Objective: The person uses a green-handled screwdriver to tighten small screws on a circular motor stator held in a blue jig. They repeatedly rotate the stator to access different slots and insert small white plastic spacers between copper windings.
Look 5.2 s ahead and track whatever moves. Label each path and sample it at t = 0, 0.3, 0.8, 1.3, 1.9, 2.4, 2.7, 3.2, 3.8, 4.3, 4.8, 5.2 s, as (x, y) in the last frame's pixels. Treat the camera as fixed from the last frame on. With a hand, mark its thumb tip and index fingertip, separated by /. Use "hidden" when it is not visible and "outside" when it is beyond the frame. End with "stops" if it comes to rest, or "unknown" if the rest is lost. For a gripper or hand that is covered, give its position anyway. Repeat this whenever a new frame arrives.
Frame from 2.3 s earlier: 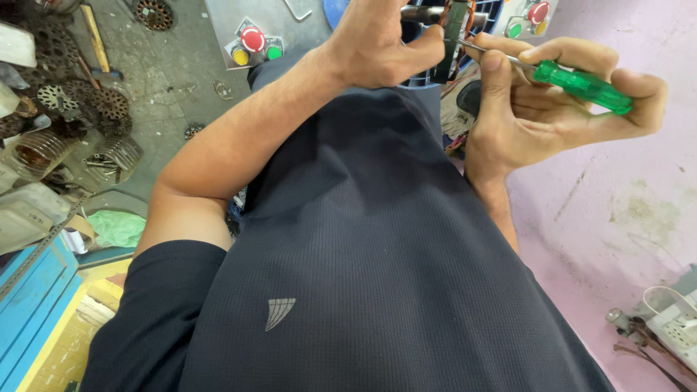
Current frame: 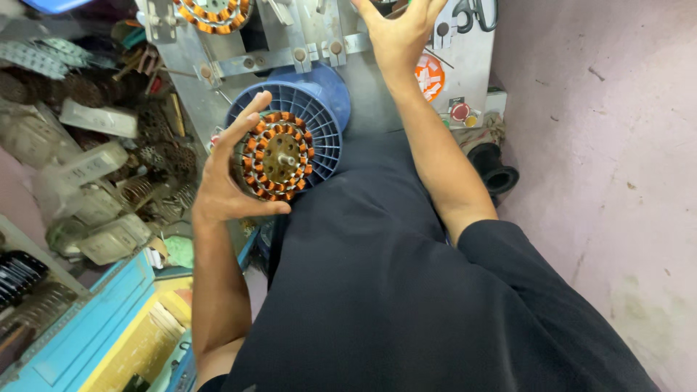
green-handled screwdriver: hidden (413, 31) (308, 204) (242, 262) (212, 223) (230, 211) (187, 213) (451, 152) (457, 91) (462, 82) (477, 81) (469, 85)
copper-wound motor stator with shaft: (277, 157) (240, 163) (202, 191) (200, 199) (170, 206) (162, 200) (147, 203) (171, 195) (210, 180) (212, 182) (204, 186) (204, 186)
left hand: (291, 213)/(257, 116) (253, 213)/(219, 115) (194, 191)/(208, 139) (221, 191)/(232, 159) (206, 200)/(217, 177) (204, 200)/(219, 169) (198, 207)/(204, 177) (215, 209)/(217, 165) (218, 189)/(244, 137) (214, 180)/(238, 132) (205, 175)/(227, 131) (201, 172)/(226, 130)

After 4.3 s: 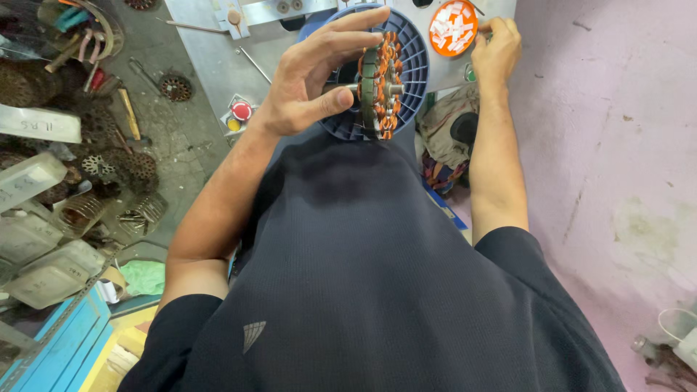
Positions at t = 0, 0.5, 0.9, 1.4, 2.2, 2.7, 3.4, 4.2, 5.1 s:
green-handled screwdriver: (486, 34) (497, 33) (492, 37) (492, 23) (493, 31) (437, 178) (418, 164) (410, 168) (378, 153)
copper-wound motor stator with shaft: (378, 87) (371, 91) (372, 91) (370, 95) (365, 108) (349, 99) (349, 99) (341, 114) (321, 110)
small white plastic spacer: hidden hidden hidden hidden hidden (392, 133) (375, 153) (375, 126) (354, 117)
left hand: (353, 98)/(373, 44) (345, 92)/(362, 43) (343, 87)/(362, 42) (343, 93)/(362, 47) (350, 100)/(357, 55) (387, 135)/(381, 122) (371, 154)/(366, 151) (354, 137)/(346, 114) (332, 122)/(357, 96)
right hand: (481, 36)/(484, 28) (486, 34)/(494, 26) (478, 36)/(486, 31) (478, 19)/(484, 17) (485, 16)/(495, 12) (406, 122)/(411, 136) (382, 138)/(392, 141) (378, 133)/(385, 131) (367, 131)/(355, 127)

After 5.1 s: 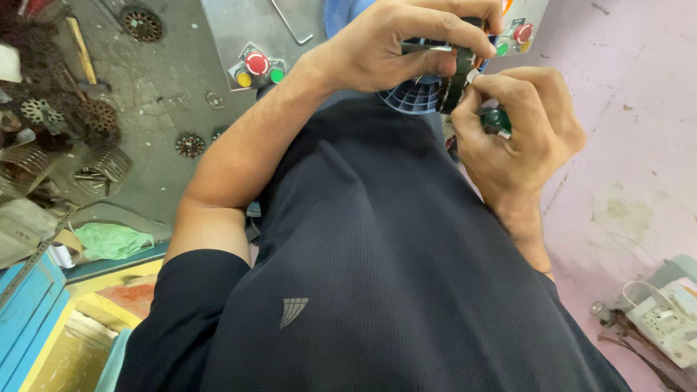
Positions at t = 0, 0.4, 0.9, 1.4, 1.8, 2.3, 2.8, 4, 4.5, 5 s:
green-handled screwdriver: (495, 119) (527, 86) (551, 73) (544, 68) (529, 79) (581, 71) (562, 105) (549, 123) (550, 109) (565, 103)
left hand: (453, 80)/(483, 52) (458, 89)/(487, 54) (447, 113)/(500, 55) (445, 113)/(500, 40) (450, 87)/(495, 40) (439, 70)/(493, 41) (443, 70)/(488, 40) (435, 65)/(487, 39) (444, 58)/(484, 30) (441, 61)/(496, 36)
right hand: (478, 94)/(480, 88) (476, 83)/(486, 71) (476, 84)/(492, 66) (477, 79)/(489, 61) (480, 85)/(494, 66) (593, 64)/(654, 48) (515, 80)/(644, 113) (510, 91)/(609, 130) (511, 81)/(606, 112) (514, 74)/(612, 106)

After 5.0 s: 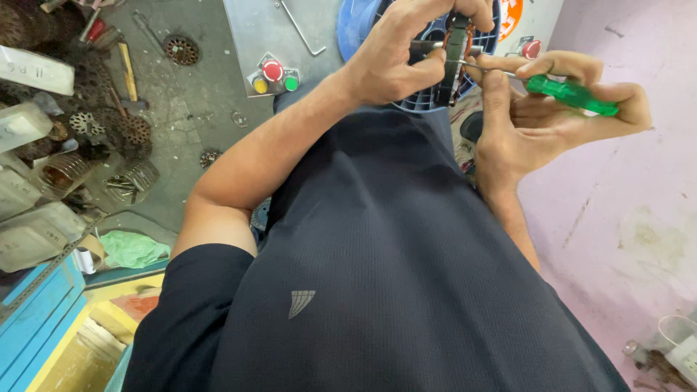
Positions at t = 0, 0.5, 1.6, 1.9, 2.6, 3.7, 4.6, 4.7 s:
green-handled screwdriver: (542, 85) (563, 109) (543, 71) (518, 99) (517, 70) (530, 21) (588, 70) (608, 76)
copper-wound motor stator with shaft: (456, 54) (454, 54) (460, 51) (456, 44) (457, 52) (494, 28) (484, 7) (484, 7)
left hand: (429, 53)/(476, 25) (445, 108)/(475, 22) (452, 56)/(480, 27) (449, 61)/(477, 28) (453, 68)/(476, 35) (449, 51)/(494, 13) (573, 67)/(581, 29) (575, 58)/(583, 33)
right hand: (496, 62)/(584, 84) (540, 89)/(660, 130) (505, 60)/(586, 72) (498, 82)/(577, 110) (488, 62)/(547, 67) (521, 23)/(526, 13) (552, 55)/(582, 46) (561, 55)/(594, 51)

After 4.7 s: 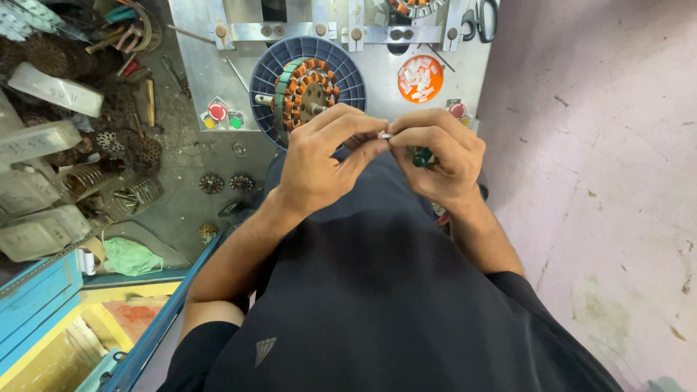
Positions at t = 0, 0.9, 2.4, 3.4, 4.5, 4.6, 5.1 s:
green-handled screwdriver: (421, 157) (446, 49) (405, 137) (344, 194) (296, 168) (294, 167) (284, 155)
copper-wound motor stator with shaft: (304, 96) (304, 96) (304, 96) (304, 96) (290, 105) stops
small white plastic spacer: (384, 135) (390, 104) (357, 119) (305, 152) (284, 122) (283, 121) (269, 116)
left hand: (388, 140)/(382, 120) (383, 108)/(378, 102) (353, 121)/(347, 113) (297, 154)/(286, 145) (274, 137)/(282, 104) (273, 137)/(281, 103) (272, 119)/(279, 100)
right hand: (387, 134)/(399, 135) (405, 45)/(452, 9) (363, 121)/(365, 112) (316, 151)/(320, 147) (291, 128)/(279, 127) (291, 128)/(279, 128) (282, 123)/(265, 119)

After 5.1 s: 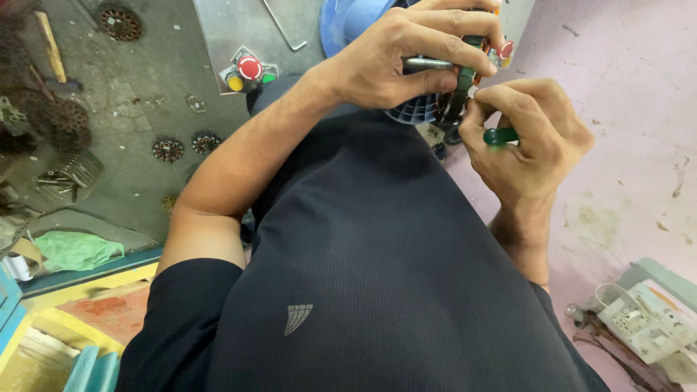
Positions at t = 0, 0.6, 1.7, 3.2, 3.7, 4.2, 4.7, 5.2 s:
green-handled screwdriver: (499, 136) (487, 131) (539, 79) (561, 114) (554, 120) (547, 130) (559, 94) (537, 112)
left hand: (454, 94)/(484, 74) (457, 102)/(482, 78) (445, 116)/(493, 57) (449, 76)/(483, 53) (449, 78)/(477, 55) (446, 82)/(472, 59) (453, 82)/(478, 68) (443, 83)/(475, 67)
right hand: (480, 99)/(482, 98) (473, 102)/(477, 97) (474, 95)/(493, 81) (506, 104)/(638, 128) (505, 97)/(635, 132) (500, 103)/(623, 138) (504, 92)/(628, 81) (486, 96)/(582, 104)

